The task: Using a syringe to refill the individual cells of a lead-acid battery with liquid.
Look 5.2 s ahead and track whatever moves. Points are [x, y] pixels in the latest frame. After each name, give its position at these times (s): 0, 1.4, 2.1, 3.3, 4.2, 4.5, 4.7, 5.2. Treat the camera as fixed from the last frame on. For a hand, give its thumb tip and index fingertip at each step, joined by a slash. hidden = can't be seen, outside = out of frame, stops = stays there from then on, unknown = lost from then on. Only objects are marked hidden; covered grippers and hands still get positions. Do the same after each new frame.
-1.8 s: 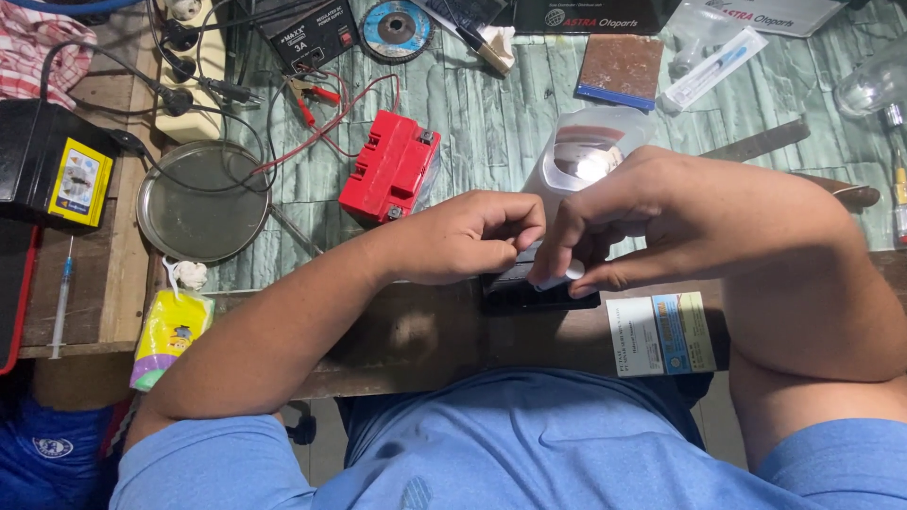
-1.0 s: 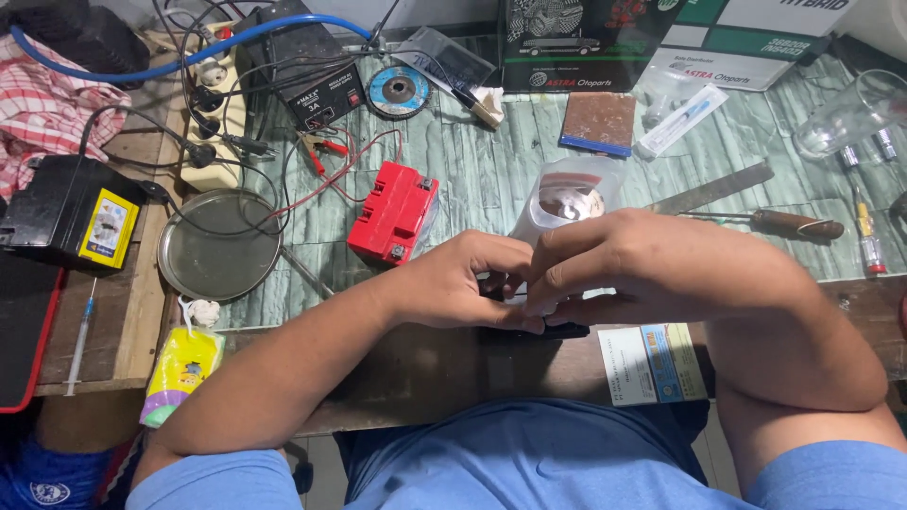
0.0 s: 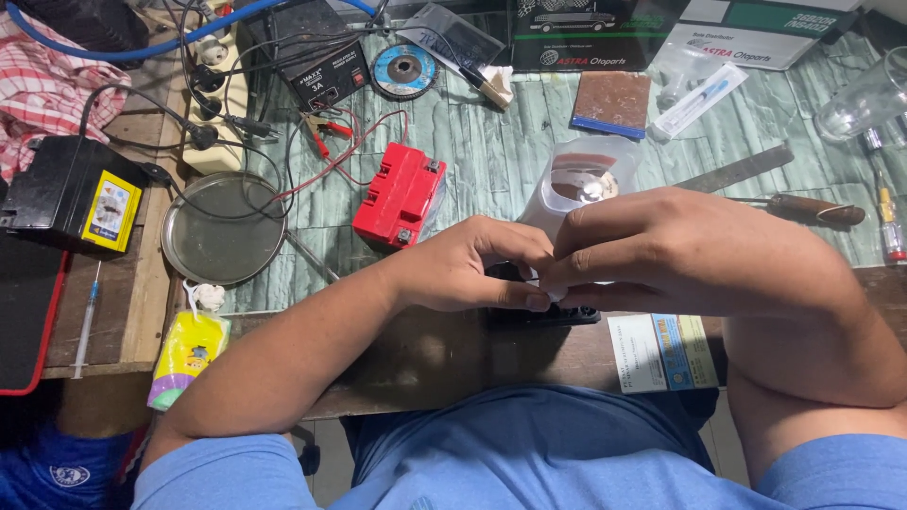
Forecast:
clear plastic syringe with blue needle hub: [543, 285] [542, 293] [548, 297] [543, 310] hidden hidden hidden hidden
left hand: [544, 306]/[555, 296] [550, 321]/[556, 289] [557, 331]/[560, 291] [563, 342]/[567, 301] [555, 334]/[554, 297] stops
right hand: [573, 302]/[548, 294] [580, 304]/[550, 291] [594, 311]/[560, 295] [603, 312]/[574, 313] [576, 312]/[565, 301] [576, 309]/[565, 298] [569, 309]/[562, 298] [568, 314]/[553, 300]

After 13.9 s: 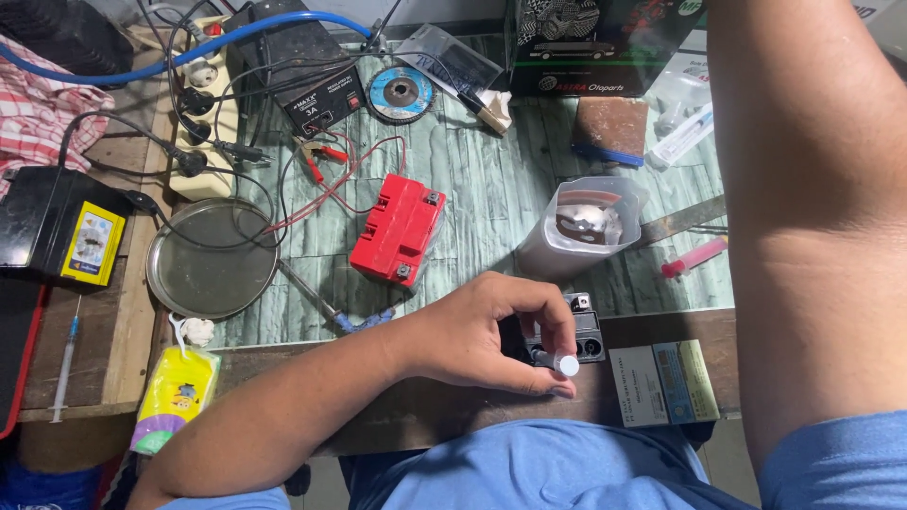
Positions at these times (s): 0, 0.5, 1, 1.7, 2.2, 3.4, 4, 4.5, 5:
clear plastic syringe with blue needle hub: [554, 361] [554, 362] [556, 361] [558, 359] [554, 356] [554, 358] [560, 362] [565, 359] [575, 343]
left hand: [564, 387]/[570, 353] [565, 387]/[568, 354] [566, 394]/[558, 358] [564, 382]/[560, 345] [559, 375]/[555, 346] [557, 371]/[550, 349] [561, 378]/[551, 349] [562, 377]/[557, 348] [563, 365]/[561, 326]

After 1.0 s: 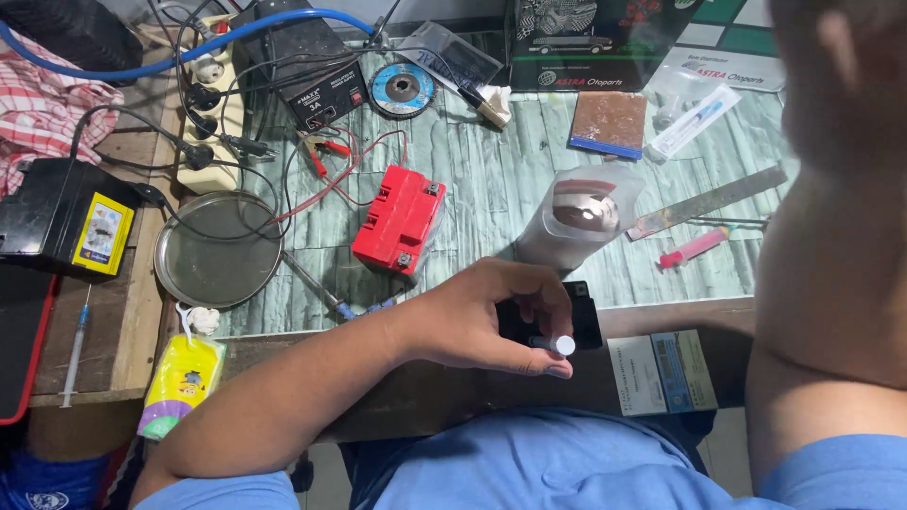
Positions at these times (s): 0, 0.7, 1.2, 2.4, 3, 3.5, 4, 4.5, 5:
clear plastic syringe with blue needle hub: [553, 344] [555, 341] [551, 339] [551, 341] [555, 343] [561, 340] [570, 323] [551, 263] [594, 237]
left hand: [562, 375]/[554, 341] [560, 364]/[557, 329] [555, 358]/[552, 330] [553, 354]/[547, 332] [557, 360]/[548, 332] [559, 360]/[553, 331] [559, 348]/[557, 309] [549, 304]/[510, 253] [558, 310]/[509, 248]
right hand: [748, 39]/outside [593, 357]/[544, 324] [581, 354]/[550, 339] [567, 347]/[569, 330] [583, 353]/[574, 331] [588, 341]/[576, 323] [601, 317]/[587, 298] [561, 324]/[560, 216] [582, 276]/[638, 162]

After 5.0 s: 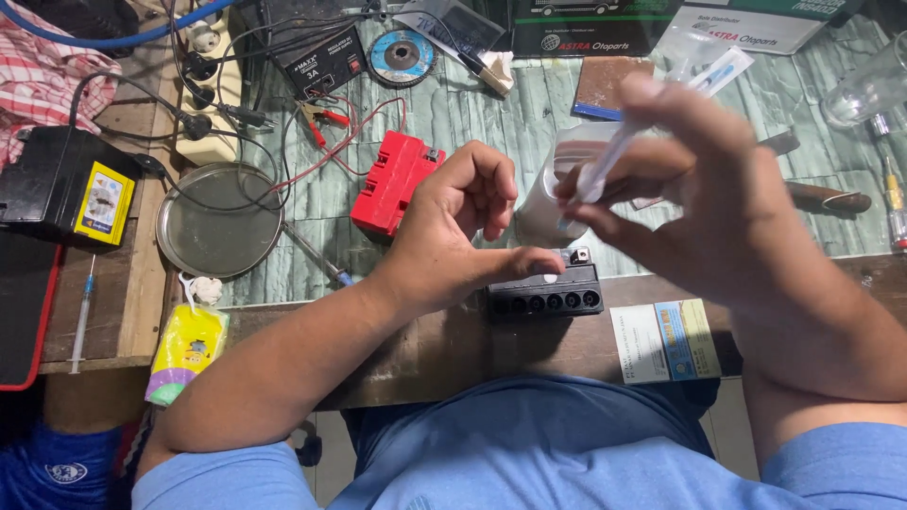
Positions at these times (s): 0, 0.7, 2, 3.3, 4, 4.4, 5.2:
clear plastic syringe with blue needle hub: [592, 181] [642, 63] [563, 270] [565, 289] [546, 284] [551, 287] [546, 293]
left hand: [555, 260]/[507, 200] [540, 231]/[513, 238] [506, 206]/[497, 228] [505, 192]/[501, 216] [550, 300]/[560, 271] [560, 304]/[554, 290] [560, 307]/[562, 290]
right hand: [581, 227]/[637, 95] [623, 77]/outside [569, 291]/[557, 266] [565, 306]/[571, 282] [579, 311]/[546, 286] [572, 297]/[542, 283] [574, 298]/[562, 287]

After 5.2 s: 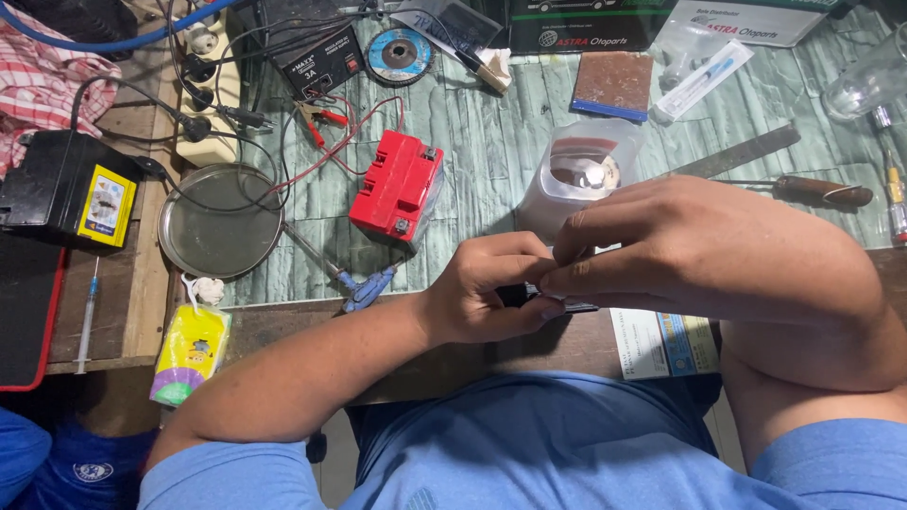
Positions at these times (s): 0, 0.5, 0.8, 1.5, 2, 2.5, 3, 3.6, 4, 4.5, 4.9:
clear plastic syringe with blue needle hub: [543, 292] [549, 292] [555, 290] [563, 282] [569, 287] [588, 270] [579, 284] [790, 180] [725, 106] [667, 128] [656, 133]
left hand: [557, 306]/[559, 288] [549, 303]/[567, 284] [549, 299]/[569, 278] [548, 300]/[572, 272] [558, 311]/[574, 278] [560, 299]/[568, 275] [565, 295]/[562, 283] [544, 275]/[542, 233] [538, 266]/[534, 228] stops
right hand: [569, 297]/[558, 286] [574, 303]/[537, 289] [598, 297]/[550, 279] [593, 281]/[583, 261] [619, 294]/[586, 264] [631, 301]/[566, 223] [620, 262]/[566, 294] outside/[775, 137] [902, 53]/[726, 6] [737, 99]/[689, 28] [707, 114]/[686, 46]

